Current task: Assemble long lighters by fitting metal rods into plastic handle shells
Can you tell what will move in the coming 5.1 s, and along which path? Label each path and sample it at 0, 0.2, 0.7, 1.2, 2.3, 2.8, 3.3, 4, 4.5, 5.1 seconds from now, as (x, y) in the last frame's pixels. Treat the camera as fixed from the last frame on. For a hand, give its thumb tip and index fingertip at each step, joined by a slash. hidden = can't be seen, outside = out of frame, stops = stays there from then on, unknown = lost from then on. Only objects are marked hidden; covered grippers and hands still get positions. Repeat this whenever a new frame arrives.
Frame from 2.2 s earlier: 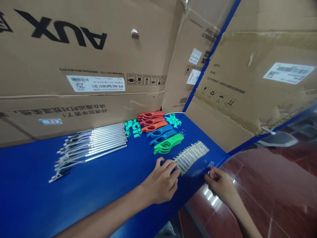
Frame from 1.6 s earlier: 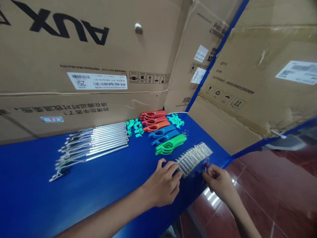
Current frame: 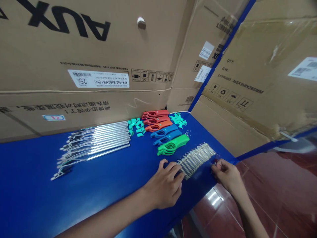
small red-handled screwdriver: (215, 163) (214, 163) (210, 169) (206, 174) (209, 169) (211, 166) (212, 163) (214, 162) (213, 163) (222, 168)
left hand: (182, 184)/(185, 177) (182, 184)/(185, 176) (182, 185)/(185, 177) (182, 184)/(185, 177) (182, 185)/(184, 178) (182, 184)/(185, 177) (182, 184)/(185, 177) (182, 184)/(184, 177) (182, 184)/(184, 177) (183, 189)/(186, 187)
right hand: (211, 165)/(219, 171) (210, 165)/(219, 171) (207, 170)/(216, 178) (203, 178)/(215, 185) (206, 172)/(215, 179) (207, 169)/(215, 176) (208, 166)/(216, 173) (210, 163)/(218, 170) (210, 164)/(218, 171) (220, 168)/(231, 178)

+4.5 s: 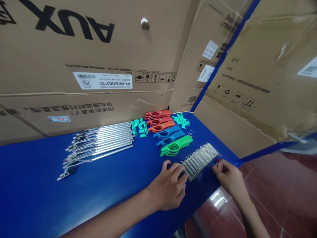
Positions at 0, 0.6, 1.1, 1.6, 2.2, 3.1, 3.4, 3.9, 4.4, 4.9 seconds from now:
small red-handled screwdriver: (217, 164) (227, 170) (158, 237) (20, 234) (75, 168) (146, 144) (141, 146) (136, 142) (134, 141) (137, 143)
left hand: (186, 186)/(188, 178) (188, 190)/(190, 189) (146, 226)/(145, 229) outside (62, 178)/(67, 174) (126, 156)/(119, 134) (129, 149)/(123, 132) stops
right hand: (214, 165)/(222, 173) (225, 169)/(236, 180) outside (157, 228)/(168, 230) (136, 161)/(133, 150) (144, 135)/(145, 141) (138, 151)/(136, 145) (141, 152)/(135, 146) (138, 152)/(133, 146) (142, 154)/(137, 145)

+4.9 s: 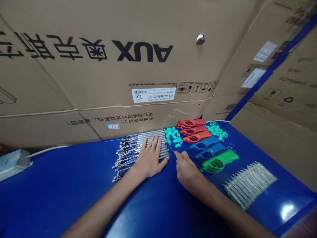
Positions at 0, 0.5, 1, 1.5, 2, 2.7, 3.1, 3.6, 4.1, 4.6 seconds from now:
small red-handled screwdriver: (174, 152) (172, 153) (171, 150) (171, 151) (170, 148) (168, 146) (170, 145) (170, 143) hidden hidden
right hand: (181, 165)/(174, 154) (178, 173)/(173, 155) (177, 167)/(172, 151) (176, 167)/(172, 152) (175, 164)/(171, 149) (172, 161)/(169, 147) (172, 157)/(170, 147) (171, 155)/(170, 144) (169, 151)/(167, 143) (169, 149)/(166, 143)

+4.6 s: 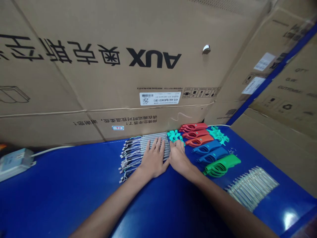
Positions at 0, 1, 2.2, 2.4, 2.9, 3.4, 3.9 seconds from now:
small red-handled screwdriver: hidden hidden (187, 140) (191, 154) (174, 153) stops
left hand: (169, 158)/(164, 141) (170, 158)/(164, 141) (174, 157)/(165, 139) (171, 161)/(165, 143) (168, 164)/(163, 148) (171, 165)/(165, 151) (171, 164)/(167, 150)
right hand: (172, 152)/(169, 146) (172, 146)/(169, 142) (194, 153)/(187, 140) (198, 168)/(188, 153) (180, 169)/(174, 155) stops

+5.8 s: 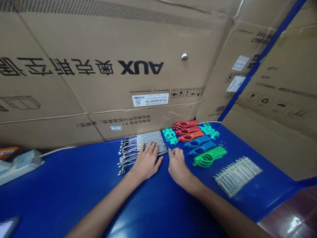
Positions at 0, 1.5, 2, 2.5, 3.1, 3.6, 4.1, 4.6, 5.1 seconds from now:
left hand: (162, 156)/(159, 147) (148, 159)/(148, 153) (150, 158)/(150, 150) (150, 158)/(150, 150) (147, 157)/(149, 152) (148, 157)/(149, 153) (149, 158)/(150, 153) stops

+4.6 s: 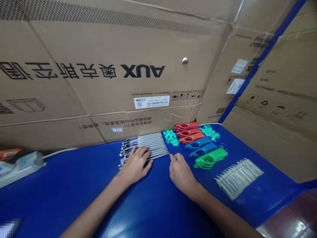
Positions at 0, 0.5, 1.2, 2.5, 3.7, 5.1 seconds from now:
left hand: (151, 160)/(152, 154) (152, 160)/(152, 153) (151, 158)/(152, 151) (128, 156)/(130, 158) (148, 163)/(150, 153) (149, 160)/(150, 151)
right hand: (173, 163)/(169, 155) (173, 164)/(169, 155) (171, 161)/(167, 153) (170, 160)/(168, 153) (170, 160)/(167, 151) (168, 158)/(168, 153)

